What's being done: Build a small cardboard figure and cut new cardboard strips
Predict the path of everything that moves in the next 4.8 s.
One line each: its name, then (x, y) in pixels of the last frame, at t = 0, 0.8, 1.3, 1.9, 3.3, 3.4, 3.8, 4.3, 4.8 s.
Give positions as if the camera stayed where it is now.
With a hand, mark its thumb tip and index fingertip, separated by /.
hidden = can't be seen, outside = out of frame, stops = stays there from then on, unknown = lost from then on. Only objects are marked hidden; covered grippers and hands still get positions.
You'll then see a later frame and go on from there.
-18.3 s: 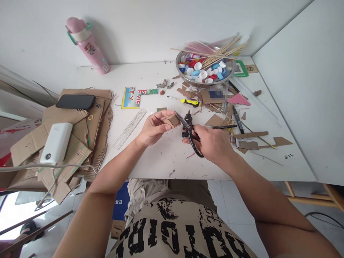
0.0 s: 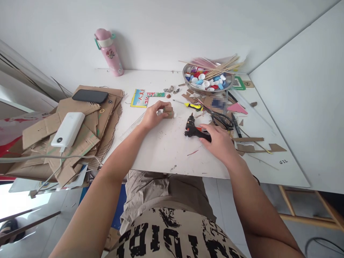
black hot glue gun: (194, 130) (200, 119) (192, 126) (190, 129) stops
left hand: (166, 116)/(166, 108) (167, 113)/(166, 105) (166, 107)/(163, 100) (169, 110)/(165, 106) (167, 106)/(165, 98) (169, 107)/(165, 98) (168, 111)/(167, 103) (166, 114)/(165, 104) (165, 115)/(165, 108)
right hand: (200, 135)/(193, 127) (209, 124)/(196, 113) (201, 131)/(187, 121) (169, 110)/(165, 102) (168, 110)/(164, 100) (167, 109)/(164, 102) (167, 109)/(165, 102) (169, 108)/(161, 100) (169, 111)/(163, 104)

